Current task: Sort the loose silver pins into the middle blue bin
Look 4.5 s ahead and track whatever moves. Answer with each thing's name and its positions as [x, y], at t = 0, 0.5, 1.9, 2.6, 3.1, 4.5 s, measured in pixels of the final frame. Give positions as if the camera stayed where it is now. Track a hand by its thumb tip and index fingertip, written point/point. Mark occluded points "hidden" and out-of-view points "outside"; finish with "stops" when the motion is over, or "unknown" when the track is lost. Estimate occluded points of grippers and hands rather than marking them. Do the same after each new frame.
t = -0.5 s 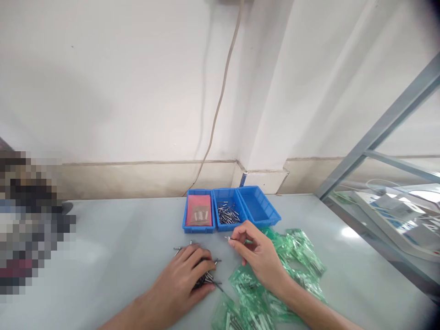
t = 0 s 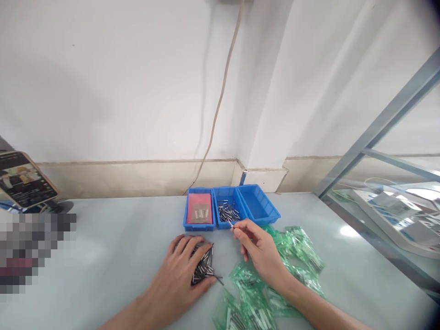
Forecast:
silver pin: [219, 280] [219, 280] [219, 280] [219, 280] [221, 269] [232, 230]
left hand: [211, 275]/[213, 248] [212, 275]/[213, 249] [209, 274]/[216, 257] [209, 273]/[214, 259] [208, 272]/[213, 262] [211, 276]/[221, 266]
right hand: [234, 227]/[232, 231] [240, 224]/[236, 227] [239, 226]/[233, 231] [237, 227]/[229, 218] [223, 256]/[224, 263] [235, 231]/[230, 231]

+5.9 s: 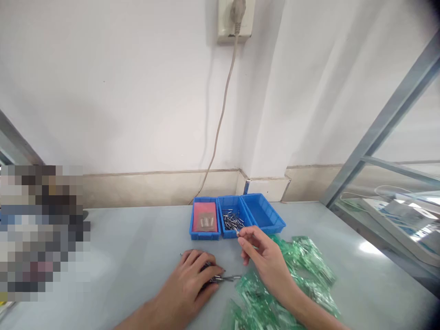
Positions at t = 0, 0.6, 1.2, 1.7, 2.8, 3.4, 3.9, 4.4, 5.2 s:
silver pin: [234, 277] [234, 277] [234, 277] [234, 277] [225, 273] [228, 259] [231, 247] [231, 241] [232, 237]
left hand: [216, 283]/[224, 275] [217, 281]/[223, 274] [219, 279]/[222, 270] [218, 277]/[223, 271] [216, 274]/[217, 268] [215, 274]/[217, 267] [216, 274]/[217, 267] [216, 276]/[217, 268] [212, 277]/[218, 269]
right hand: [239, 237]/[239, 238] [237, 238]/[232, 244] [236, 239]/[238, 243] [238, 231]/[241, 245] [231, 271]/[229, 273] [234, 258]/[227, 265] [235, 240]/[239, 250] [234, 245]/[242, 249] [234, 240]/[238, 246]

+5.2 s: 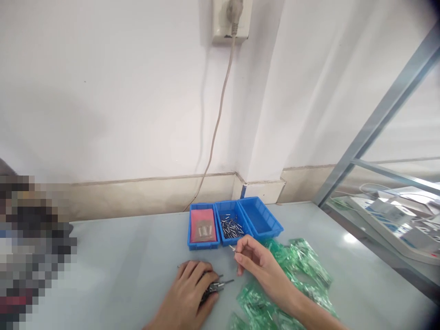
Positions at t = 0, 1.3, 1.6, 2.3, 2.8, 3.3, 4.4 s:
silver pin: [228, 281] [228, 281] [228, 281] [226, 268] [223, 256] [232, 243] [234, 244]
right hand: [235, 253]/[239, 257] [234, 252]/[241, 262] [241, 242]/[235, 243] [235, 265]/[235, 276] [229, 259]/[229, 261] [238, 248]/[232, 253] [238, 250]/[233, 257]

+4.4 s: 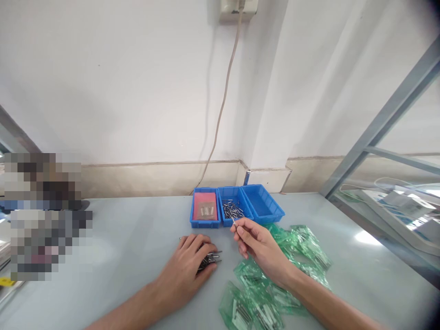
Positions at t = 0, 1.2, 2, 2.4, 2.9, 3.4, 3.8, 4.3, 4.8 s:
silver pin: hidden [221, 258] [224, 236] [232, 222] hidden hidden hidden hidden hidden
silver pin: hidden hidden hidden hidden [218, 259] [219, 245] [226, 241] [227, 242] [226, 247]
left hand: [214, 262]/[218, 254] [212, 260]/[213, 258] [211, 258]/[212, 259] stops
right hand: [237, 225]/[233, 232] [228, 251]/[227, 257] [231, 238]/[227, 239] [234, 225]/[237, 236] [221, 267]/[223, 260] [226, 247]/[230, 252] [228, 241]/[227, 242] [228, 238]/[237, 254] [228, 236]/[228, 245]

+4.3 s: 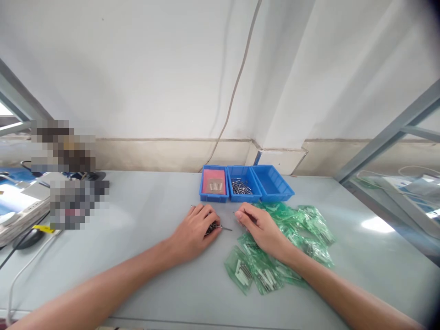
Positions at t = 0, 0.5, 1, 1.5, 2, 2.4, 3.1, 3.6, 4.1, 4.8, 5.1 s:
silver pin: [236, 214] [235, 217] [240, 205] [241, 204] [242, 201] [244, 197] hidden hidden hidden hidden hidden
silver pin: [227, 229] [227, 229] [227, 229] [227, 229] [227, 229] [227, 229] [225, 229] [231, 210] [238, 206] [237, 200] [236, 201]
left hand: [219, 227]/[218, 227] [220, 228]/[218, 227] [220, 228]/[218, 227] [221, 228]/[218, 226] [220, 228]/[218, 226] [220, 228]/[220, 223] [218, 228]/[218, 229] [218, 228]/[220, 227] [219, 230]/[223, 224] [221, 236]/[217, 213] [220, 236]/[216, 212]
right hand: [237, 210]/[245, 224] [238, 207]/[236, 217] [242, 202]/[240, 208] [241, 203]/[234, 201] [241, 202]/[243, 209] [247, 195]/[249, 212] [230, 228]/[232, 232] [237, 210]/[234, 211] [240, 207]/[237, 209] [242, 203]/[238, 207] [240, 203]/[237, 208]

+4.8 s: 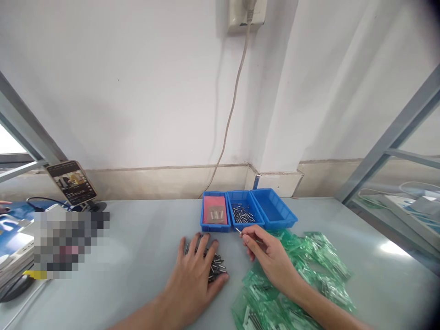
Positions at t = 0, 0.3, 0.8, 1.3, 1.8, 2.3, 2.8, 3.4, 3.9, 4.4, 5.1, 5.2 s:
silver pin: hidden hidden hidden hidden hidden [228, 267] [230, 261] [242, 248] [244, 246] [241, 242] [245, 241] [245, 241]
left hand: [225, 274]/[220, 245] [224, 274]/[219, 245] [224, 275]/[225, 258] [224, 274]/[225, 260] [225, 271]/[227, 259] [223, 266]/[227, 264] [223, 267]/[225, 265] [223, 265]/[225, 266] [222, 266]/[225, 265] [221, 265]/[225, 264] [225, 270]/[225, 262] [224, 270]/[226, 262]
right hand: [244, 234]/[240, 239] [242, 235]/[240, 240] [243, 236]/[241, 240] [243, 234]/[247, 245] [236, 250]/[234, 243] [232, 269]/[233, 265] [238, 256]/[238, 263] [240, 244]/[243, 252] [246, 237]/[242, 245] [245, 239]/[238, 242] [248, 237]/[242, 243] [248, 237]/[244, 245]

